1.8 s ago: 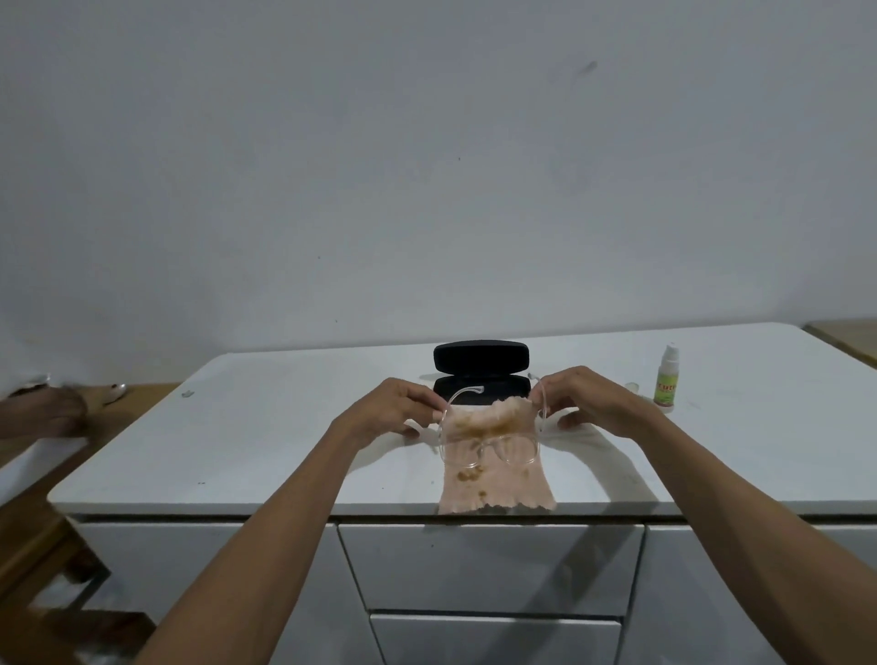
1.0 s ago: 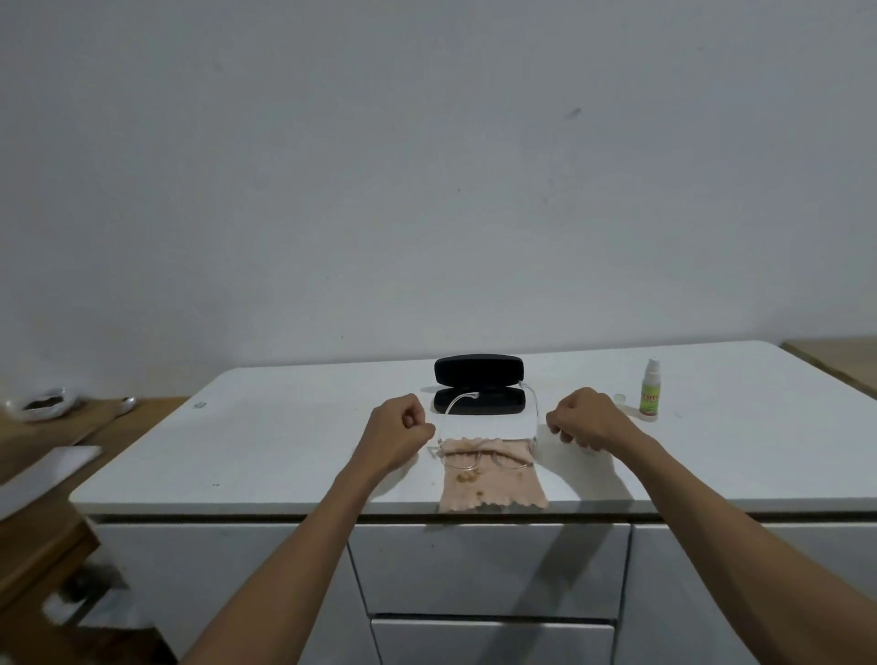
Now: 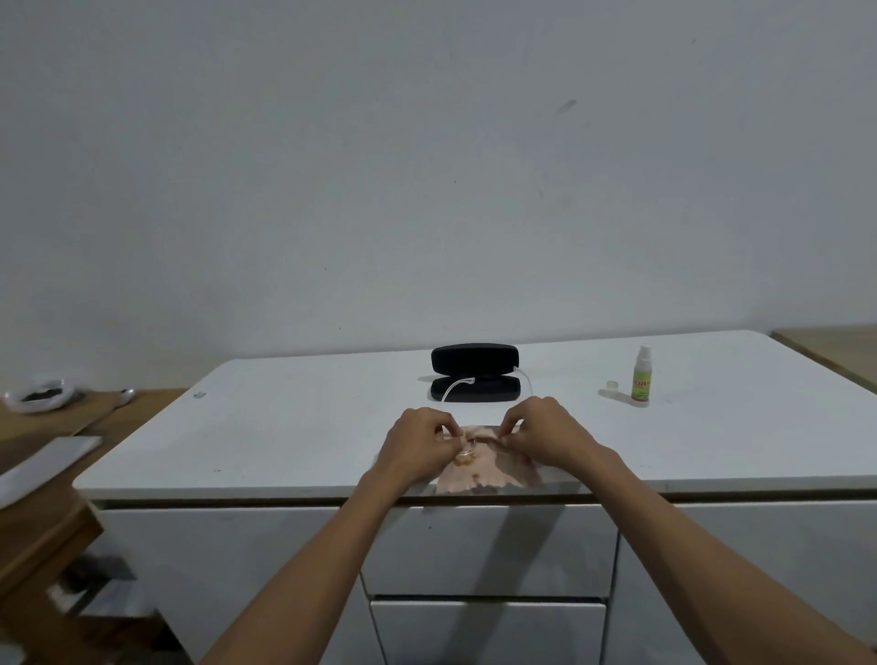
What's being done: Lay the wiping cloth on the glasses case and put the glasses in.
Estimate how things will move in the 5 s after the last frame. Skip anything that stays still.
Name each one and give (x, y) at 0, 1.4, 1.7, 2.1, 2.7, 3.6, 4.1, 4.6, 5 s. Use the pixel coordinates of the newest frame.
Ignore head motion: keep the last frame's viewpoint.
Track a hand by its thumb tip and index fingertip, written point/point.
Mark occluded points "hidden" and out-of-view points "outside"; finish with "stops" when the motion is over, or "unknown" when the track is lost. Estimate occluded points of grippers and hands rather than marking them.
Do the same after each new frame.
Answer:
clear-framed glasses: (482, 441) (483, 431) (486, 433) (484, 434) (487, 435) (484, 433) (484, 435) (482, 423) (472, 375)
peach wiping cloth: (485, 461) (483, 440) (486, 441) (485, 442) (486, 443) (484, 444) (484, 442) (481, 428) (471, 378)
left hand: (460, 440)/(461, 442) (448, 430)/(454, 432) (445, 421)/(448, 420) (441, 419)/(434, 403) (455, 429)/(464, 419) (469, 447)/(466, 413) (464, 449)/(470, 417) (459, 433)/(467, 404) (452, 384)/(459, 359)
right hand: (503, 440)/(500, 442) (520, 423)/(515, 425) (517, 419)/(509, 410) (526, 404)/(546, 392) (523, 398)/(520, 393) (505, 438)/(500, 415) (505, 450)/(497, 415) (506, 438)/(497, 403) (495, 389)/(488, 358)

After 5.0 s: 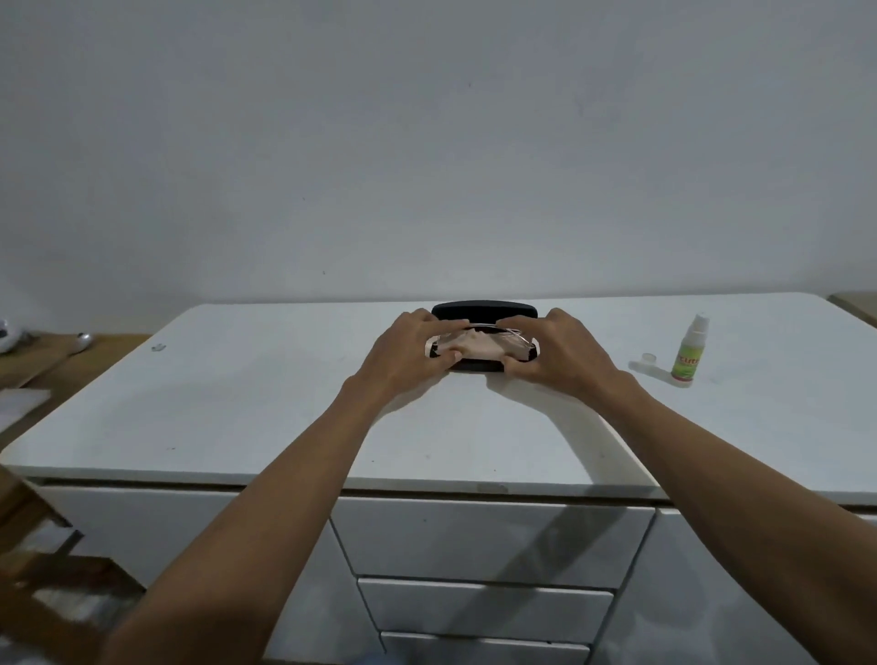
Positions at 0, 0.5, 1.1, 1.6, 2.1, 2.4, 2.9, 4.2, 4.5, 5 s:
black glasses case: (484, 330) (484, 330) (484, 330) (484, 330) (484, 330) (484, 330) (482, 337) (476, 318) (473, 301) (484, 299)
left hand: (456, 351)/(465, 321) (460, 354)/(464, 324) (454, 355)/(459, 332) (448, 368)/(449, 365) (447, 364)/(442, 363) (430, 344)/(427, 352) (446, 305)/(449, 318) (452, 342)/(453, 306) (455, 321)/(450, 289) (474, 310)/(463, 278)
right hand: (508, 360)/(501, 321) (505, 354)/(493, 321) (507, 348)/(495, 326) (512, 361)/(517, 361) (516, 359)/(515, 362) (523, 332)/(526, 329) (512, 303)/(515, 315) (499, 331)/(504, 310) (497, 312)/(498, 294) (518, 293)/(515, 271)

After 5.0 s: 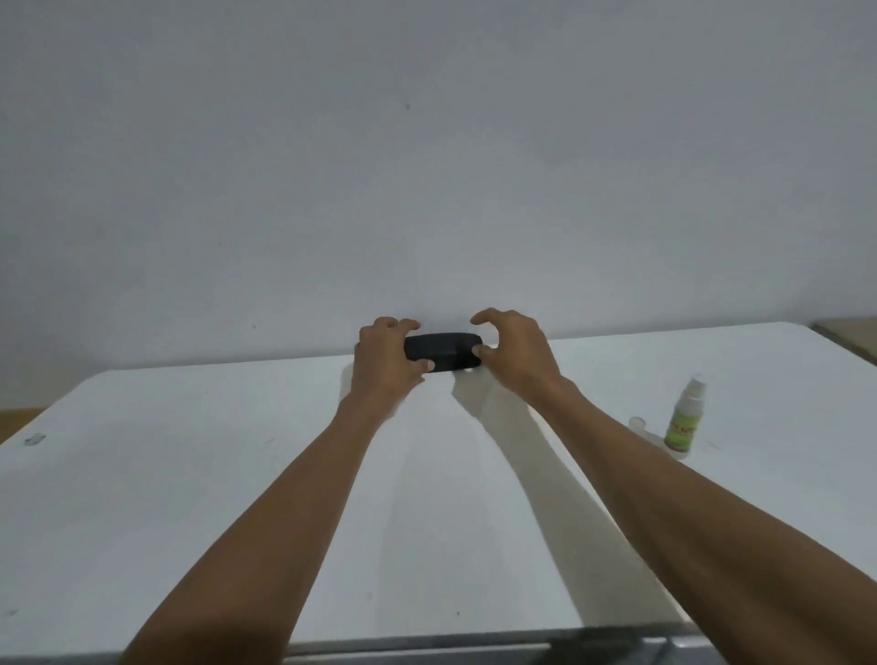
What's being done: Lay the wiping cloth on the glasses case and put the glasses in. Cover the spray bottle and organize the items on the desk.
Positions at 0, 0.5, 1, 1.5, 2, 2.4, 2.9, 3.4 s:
small green-label spray bottle: (685, 418) (685, 418) (689, 413) (689, 411) (686, 412) (642, 395) (531, 335) (518, 324)
small clear bottle cap: (637, 425) (639, 411) (642, 396) (703, 372) (702, 380) (648, 360) (534, 307) (518, 298)
left hand: (431, 367)/(417, 329) (637, 432)/(627, 383) (644, 415)/(644, 392) (704, 385)/(706, 369) (697, 395)/(703, 380) (521, 416)/(492, 392) (491, 405)/(435, 378) (489, 406)/(434, 378)
right hand: (481, 346)/(476, 320) (669, 352)/(680, 312) (685, 417)/(691, 410) (685, 419)/(687, 411) (688, 420)/(685, 408) (641, 408)/(641, 389) (529, 343)/(532, 327) (516, 332)/(517, 316)

